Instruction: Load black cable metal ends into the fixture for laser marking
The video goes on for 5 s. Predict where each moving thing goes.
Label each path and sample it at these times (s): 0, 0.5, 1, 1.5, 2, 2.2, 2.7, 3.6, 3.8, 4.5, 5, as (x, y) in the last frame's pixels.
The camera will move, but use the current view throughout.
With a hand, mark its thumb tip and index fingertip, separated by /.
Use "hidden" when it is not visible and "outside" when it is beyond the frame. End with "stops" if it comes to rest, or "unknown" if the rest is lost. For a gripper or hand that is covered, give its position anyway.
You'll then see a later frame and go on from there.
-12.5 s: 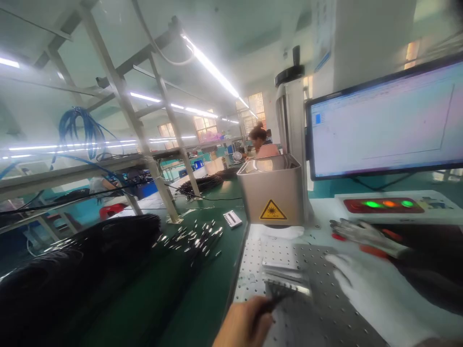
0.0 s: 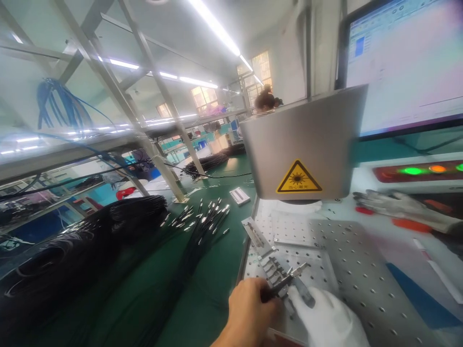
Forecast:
bunch of black metal-tipped cables: (273, 290) (273, 287) (263, 271) (261, 276) (265, 278) (266, 277) (272, 278) (262, 267) (266, 266) (269, 270) (270, 270)
left hand: (274, 305)/(269, 309) (276, 304)/(270, 303) (272, 286)/(267, 287) (265, 290)/(262, 295) (263, 291)/(255, 297) (267, 292)/(260, 299) (272, 292)/(264, 296) (258, 282)/(259, 279) (263, 277)/(263, 282) (268, 279)/(264, 282) (272, 280)/(263, 284)

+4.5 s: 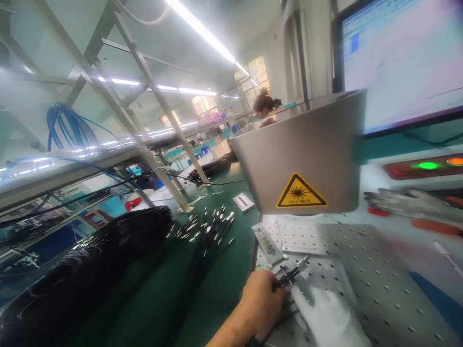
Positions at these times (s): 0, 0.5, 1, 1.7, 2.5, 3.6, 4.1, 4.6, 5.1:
bunch of black metal-tipped cables: (279, 283) (280, 283) (282, 285) (267, 283) (267, 291) (269, 284) (271, 288) (274, 290) (275, 296)
left hand: (278, 293)/(274, 298) (283, 295)/(273, 299) (280, 297)/(271, 301) (269, 277)/(264, 287) (263, 288)/(260, 302) (271, 275)/(269, 280) (265, 281)/(266, 285) (268, 281)/(269, 286) (271, 280)/(273, 287)
right hand: (314, 302)/(292, 291) (309, 298)/(295, 292) (309, 295)/(302, 298) (304, 287)/(298, 287) (299, 276)/(301, 282) (296, 277)/(295, 281) (296, 276)/(298, 284) (300, 301)/(285, 279) (301, 288)/(287, 281)

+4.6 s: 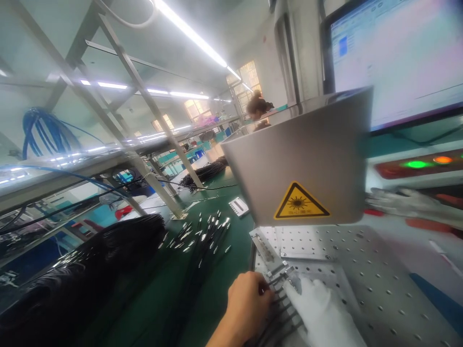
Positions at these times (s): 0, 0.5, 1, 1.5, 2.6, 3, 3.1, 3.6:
bunch of black metal-tipped cables: (275, 304) (276, 310) (270, 306) (276, 311) (277, 309) (277, 305) (278, 305) (281, 312)
left hand: (268, 294)/(270, 299) (271, 291)/(273, 300) (260, 283)/(267, 290) (264, 290)/(269, 299) (263, 291)/(266, 288) (260, 287)/(269, 290) (259, 288)/(269, 290) (263, 291)/(271, 289)
right hand: (303, 313)/(286, 288) (303, 297)/(288, 290) (296, 277)/(299, 286) (299, 285)/(295, 281) (302, 284)/(294, 280) (294, 278)/(291, 283) (297, 281)/(291, 283) (300, 284)/(289, 282)

